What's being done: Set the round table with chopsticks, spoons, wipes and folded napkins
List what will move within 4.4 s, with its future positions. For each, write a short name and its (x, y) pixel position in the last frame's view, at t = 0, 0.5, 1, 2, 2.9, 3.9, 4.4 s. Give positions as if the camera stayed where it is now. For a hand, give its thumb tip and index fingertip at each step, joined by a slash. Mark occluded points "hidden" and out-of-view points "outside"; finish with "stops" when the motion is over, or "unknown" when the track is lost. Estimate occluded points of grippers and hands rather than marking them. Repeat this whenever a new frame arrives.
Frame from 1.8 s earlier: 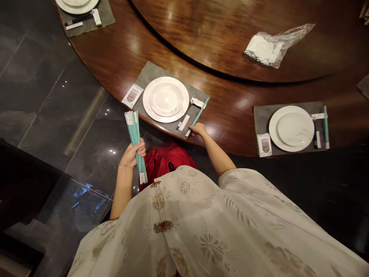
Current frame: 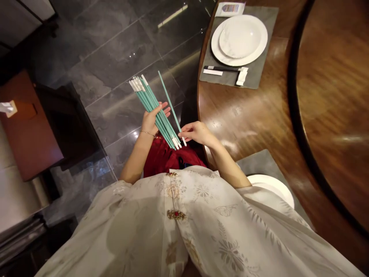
bundle of teal chopsticks: (155, 112) (130, 47) outside outside outside outside outside
pair of teal chopsticks: (172, 109) (154, 76) (186, 62) (230, 90) (233, 88) stops
left hand: (162, 103)/(162, 101) (137, 39)/(137, 36) outside outside outside outside outside
right hand: (177, 135)/(179, 136) (156, 83)/(156, 87) (191, 59)/(189, 67) (218, 75)/(214, 82) (220, 66)/(219, 73) outside outside

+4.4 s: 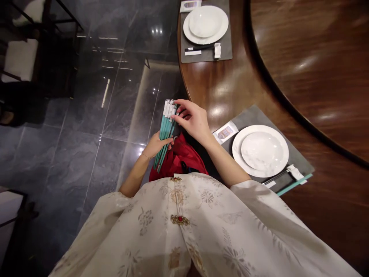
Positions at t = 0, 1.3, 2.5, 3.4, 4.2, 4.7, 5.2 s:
bundle of teal chopsticks: (165, 135) (132, 42) outside outside outside outside outside
pair of teal chopsticks: hidden (151, 42) (209, 12) (211, 61) (219, 59) stops
left hand: (175, 139)/(171, 137) (141, 42)/(140, 48) outside outside outside outside outside
right hand: (172, 118)/(174, 105) (161, 7)/(166, 13) outside/(218, 3) (198, 58)/(197, 64) outside outside outside

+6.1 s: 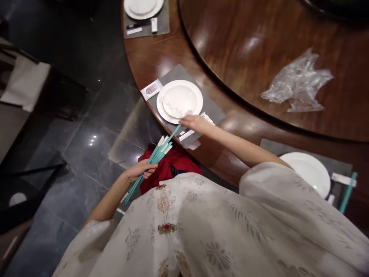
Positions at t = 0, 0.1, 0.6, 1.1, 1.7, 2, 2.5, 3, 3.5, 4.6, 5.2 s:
bundle of teal chopsticks: (147, 168) (138, 160) (116, 129) (109, 132) (110, 130) (110, 129) (109, 129) (105, 124) (100, 121) (101, 119) (100, 116)
pair of teal chopsticks: (167, 142) (183, 118) (202, 133) (204, 131) stops
left hand: (158, 165)/(153, 167) (150, 158)/(144, 160) (128, 125)/(125, 125) (120, 127)/(118, 128) (121, 125)/(119, 126) (120, 125)/(119, 125) (120, 124)/(117, 125) (115, 120)/(113, 120) (110, 116)/(109, 117) (112, 115)/(111, 115) (111, 112)/(108, 113)
right hand: (186, 123)/(181, 123) (204, 115)/(200, 113) (192, 139)/(191, 143) (194, 138)/(198, 139) (194, 136)/(196, 138) (193, 137)/(195, 138) (189, 134)/(194, 132) (187, 133)/(193, 131) (185, 133)/(191, 133) (187, 134)/(190, 130) (185, 129)/(189, 130)

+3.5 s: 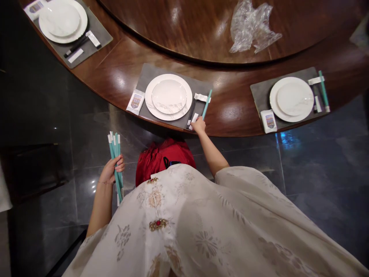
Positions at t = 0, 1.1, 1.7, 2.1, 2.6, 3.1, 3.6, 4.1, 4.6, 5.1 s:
bundle of teal chopsticks: (117, 168) (117, 164) (113, 163) (109, 162) (63, 114) (19, 81) outside outside outside outside
left hand: (123, 156)/(122, 157) (124, 153)/(122, 154) (120, 152)/(118, 154) (116, 149)/(114, 151) (67, 104)/(75, 108) (17, 70)/(39, 78) outside outside outside outside
right hand: (192, 124)/(197, 120) (194, 123)/(194, 118) (190, 120)/(194, 119) (188, 120)/(194, 119) (116, 83)/(122, 85) outside/(15, 59) outside outside outside outside

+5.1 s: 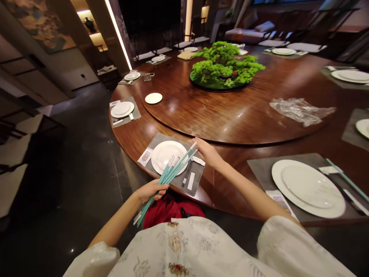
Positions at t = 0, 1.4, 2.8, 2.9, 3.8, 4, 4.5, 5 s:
bundle of teal chopsticks: (157, 190) (145, 188) (140, 188) (140, 189) (137, 188) (137, 187) (123, 184) (97, 182)
pair of teal chopsticks: (180, 162) (201, 170) (200, 169) (200, 169) (199, 170) (199, 171) (200, 163) (200, 163)
left hand: (170, 186)/(165, 187) (156, 181)/(153, 183) (149, 183)/(146, 185) (149, 183)/(147, 185) (146, 182)/(143, 184) (145, 182)/(143, 184) (130, 178)/(133, 179) (101, 181)/(105, 183)
right hand: (197, 150)/(190, 141) (196, 182)/(196, 183) (187, 190)/(187, 170) (186, 189)/(186, 170) (191, 179)/(198, 177) (192, 184)/(196, 184) (170, 174)/(172, 174) (99, 156)/(101, 156)

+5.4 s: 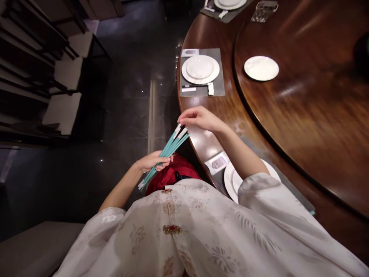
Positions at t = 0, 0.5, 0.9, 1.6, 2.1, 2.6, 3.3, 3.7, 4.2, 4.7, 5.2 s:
bundle of teal chopsticks: (164, 158) (149, 114) (136, 83) (137, 55) (150, 32) (164, 20) (170, 16) (169, 17) (168, 18) outside outside
pair of teal chopsticks: hidden hidden (155, 76) (150, 52) (160, 39) (237, 48) (208, 96) stops
left hand: (172, 160)/(172, 161) (157, 113)/(157, 117) (143, 82)/(141, 87) (142, 54)/(139, 60) (158, 31)/(154, 37) (170, 22)/(166, 27) (177, 18)/(174, 22) (175, 19)/(172, 23) (174, 20)/(171, 23) outside outside
right hand: (180, 122)/(178, 122) (169, 87)/(168, 89) (163, 53)/(164, 57) (161, 25)/(161, 33) (176, 20)/(178, 26) (231, 48)/(233, 49) (195, 89)/(196, 94) (196, 88)/(198, 93) (194, 84)/(197, 89) (181, 20)/(180, 27) outside

